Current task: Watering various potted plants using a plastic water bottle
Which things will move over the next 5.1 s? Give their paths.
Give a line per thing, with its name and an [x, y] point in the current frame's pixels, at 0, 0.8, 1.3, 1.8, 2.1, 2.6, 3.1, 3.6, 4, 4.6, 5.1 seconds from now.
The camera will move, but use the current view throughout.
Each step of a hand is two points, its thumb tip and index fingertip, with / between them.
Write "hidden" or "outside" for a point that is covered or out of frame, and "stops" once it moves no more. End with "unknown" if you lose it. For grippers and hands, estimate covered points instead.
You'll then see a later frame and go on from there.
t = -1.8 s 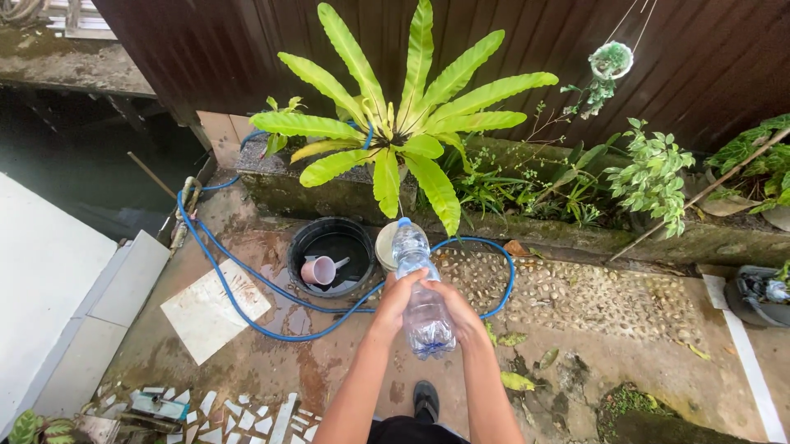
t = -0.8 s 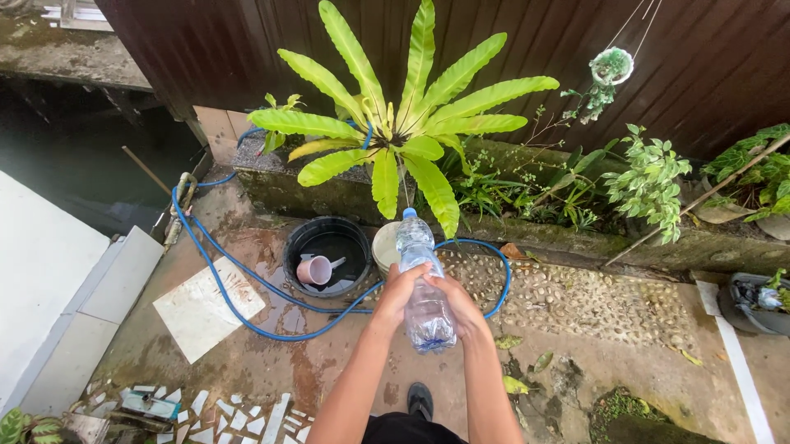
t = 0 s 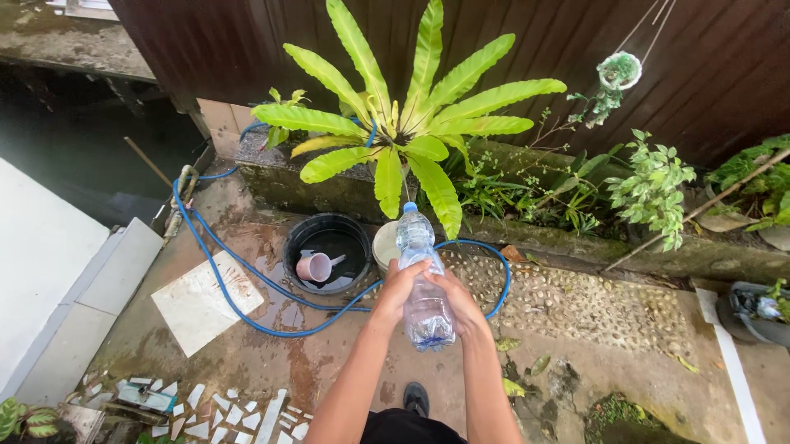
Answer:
clear plastic water bottle with blue cap: [423, 279] [425, 277] [429, 274] [434, 278] [434, 278] [431, 280] [435, 278] [438, 278] [443, 277] [448, 256] [492, 239]
left hand: [445, 259]/[419, 261] [445, 255]/[421, 259] [449, 254]/[427, 258] [458, 255]/[431, 257] [456, 257]/[429, 258] [453, 262]/[431, 265] [456, 261]/[435, 264] [463, 261]/[439, 264] [465, 258]/[440, 262] [462, 255]/[436, 233] [499, 241]/[479, 206]
right hand: [420, 271]/[420, 266] [424, 271]/[424, 265] [427, 270]/[427, 261] [429, 269]/[430, 265] [430, 270]/[431, 266] [429, 274]/[429, 267] [434, 273]/[433, 266] [436, 271]/[436, 264] [444, 266]/[436, 269] [441, 265]/[450, 247] [471, 279]/[496, 224]

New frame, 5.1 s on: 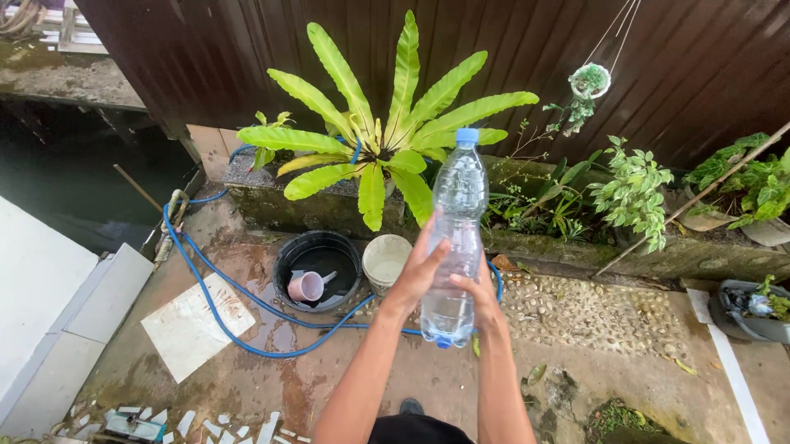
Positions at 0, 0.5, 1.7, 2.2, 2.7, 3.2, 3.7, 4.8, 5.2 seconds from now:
clear plastic water bottle with blue cap: [456, 241] [495, 262] [453, 249] [486, 241] [514, 246] [513, 244] [512, 246] [517, 243] [521, 240]
left hand: [456, 240]/[442, 210] [514, 276]/[498, 236] [452, 223]/[452, 233] [482, 217]/[480, 227] [511, 226]/[510, 232] [513, 229]/[505, 233] [512, 232]/[508, 236] [513, 231]/[510, 237] [519, 229]/[514, 235]
right hand: [438, 281]/[463, 227] [502, 289]/[503, 253] [453, 244]/[452, 245] [487, 230]/[478, 230] [517, 237]/[504, 235] [514, 238]/[500, 233] [516, 237]/[503, 235] [523, 231]/[510, 232] [528, 229]/[516, 229]

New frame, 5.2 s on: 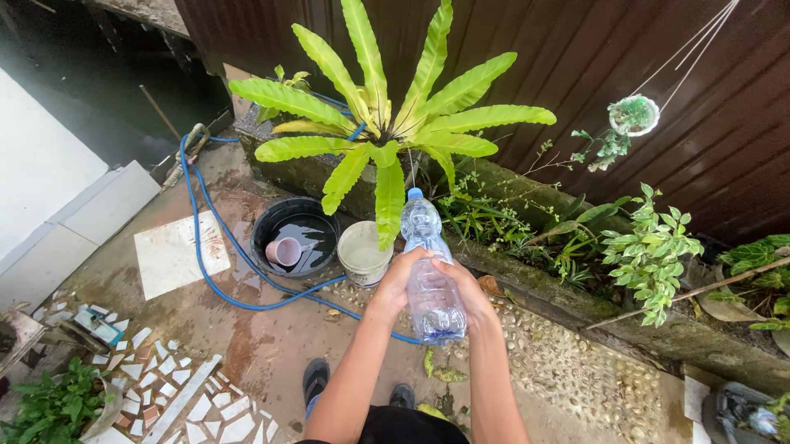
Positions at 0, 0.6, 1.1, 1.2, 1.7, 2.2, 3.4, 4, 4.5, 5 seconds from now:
clear plastic water bottle with blue cap: [430, 268] [431, 270] [422, 275] [422, 275] [435, 282] [436, 282] [293, 244] [234, 197] [251, 198] [229, 184]
left hand: [437, 255]/[433, 261] [439, 256]/[434, 262] [426, 259]/[421, 264] [425, 260]/[421, 265] [438, 267]/[435, 272] [440, 267]/[438, 272] [292, 218]/[293, 224] [219, 179]/[230, 171] [246, 164]/[251, 178] [226, 160]/[229, 171]
right hand: [428, 259]/[425, 254] [433, 261]/[431, 258] [423, 268]/[421, 261] [424, 270]/[422, 262] [439, 277]/[437, 268] [441, 279]/[437, 270] [292, 233]/[306, 242] [237, 199]/[255, 204] [256, 184]/[265, 201] [237, 174]/[241, 189]

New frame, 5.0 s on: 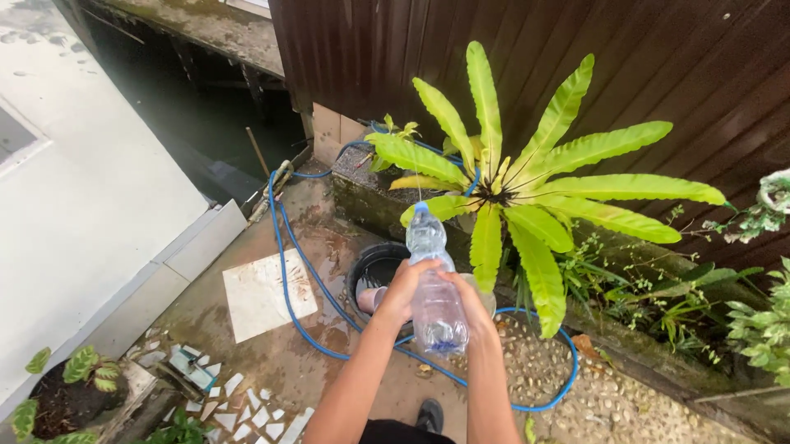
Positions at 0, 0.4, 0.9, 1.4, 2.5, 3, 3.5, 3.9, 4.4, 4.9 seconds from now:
clear plastic water bottle with blue cap: [433, 280] [388, 269] [358, 276] [361, 283] [383, 276] [392, 272] stops
left hand: [448, 261]/[435, 266] [397, 250]/[389, 252] [371, 256]/[366, 262] [373, 264]/[366, 271] [394, 256]/[386, 263] [405, 252]/[395, 260] [408, 255]/[398, 263] stops
right hand: [442, 268]/[431, 278] [395, 254]/[390, 264] [362, 263]/[357, 272] [367, 274]/[362, 286] [392, 263]/[386, 274] [396, 261]/[392, 273] stops

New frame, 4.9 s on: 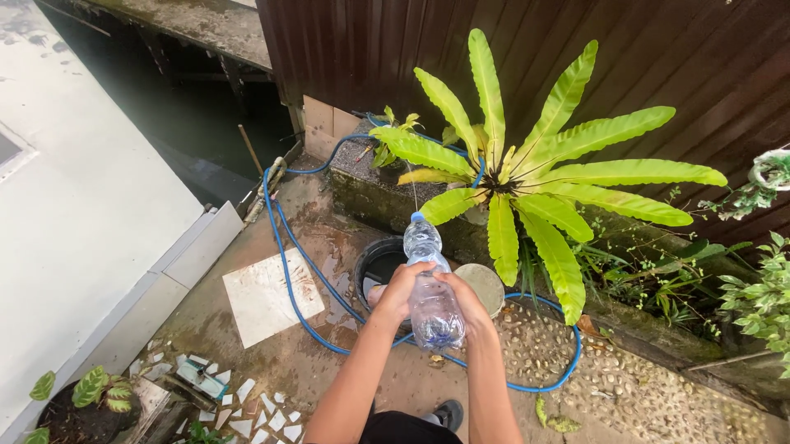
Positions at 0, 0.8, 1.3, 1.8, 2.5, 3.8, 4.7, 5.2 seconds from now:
clear plastic water bottle with blue cap: [430, 282] [432, 280] [431, 281] [429, 283] [425, 285] [421, 292] [509, 312] [646, 432]
left hand: [444, 262]/[432, 271] [446, 262]/[434, 268] [444, 263]/[432, 269] [443, 264]/[430, 269] [437, 267]/[426, 272] [439, 280]/[426, 263] [514, 308]/[509, 278] outside/[657, 406]
right hand: [433, 269]/[429, 279] [437, 269]/[431, 279] [436, 270]/[431, 278] [434, 272]/[430, 278] [429, 275]/[429, 278] [433, 286]/[432, 274] [538, 315]/[494, 306] [664, 433]/[612, 423]

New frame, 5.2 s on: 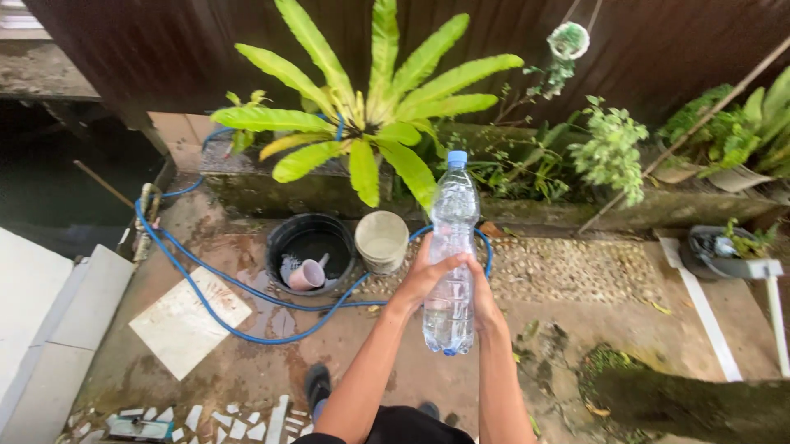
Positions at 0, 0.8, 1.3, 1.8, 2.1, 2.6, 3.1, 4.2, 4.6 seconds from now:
clear plastic water bottle with blue cap: [452, 255] [522, 271] [549, 220] [553, 222] [588, 234] [644, 234] [716, 233] [718, 241] [672, 244]
left hand: [470, 259]/[454, 233] [554, 257]/[534, 255] [576, 194]/[562, 203] [558, 201]/[552, 213] [592, 212]/[587, 224] [652, 214]/[642, 225] [729, 212]/[719, 224] [728, 224]/[725, 236] [675, 225]/[671, 236]
right hand: [465, 250]/[438, 264] [537, 260]/[508, 268] [545, 217]/[539, 220] [555, 209]/[543, 223] [591, 224]/[578, 232] [651, 224]/[634, 228] [726, 222]/[708, 228] [725, 229]/[713, 238] [681, 230]/[670, 239]

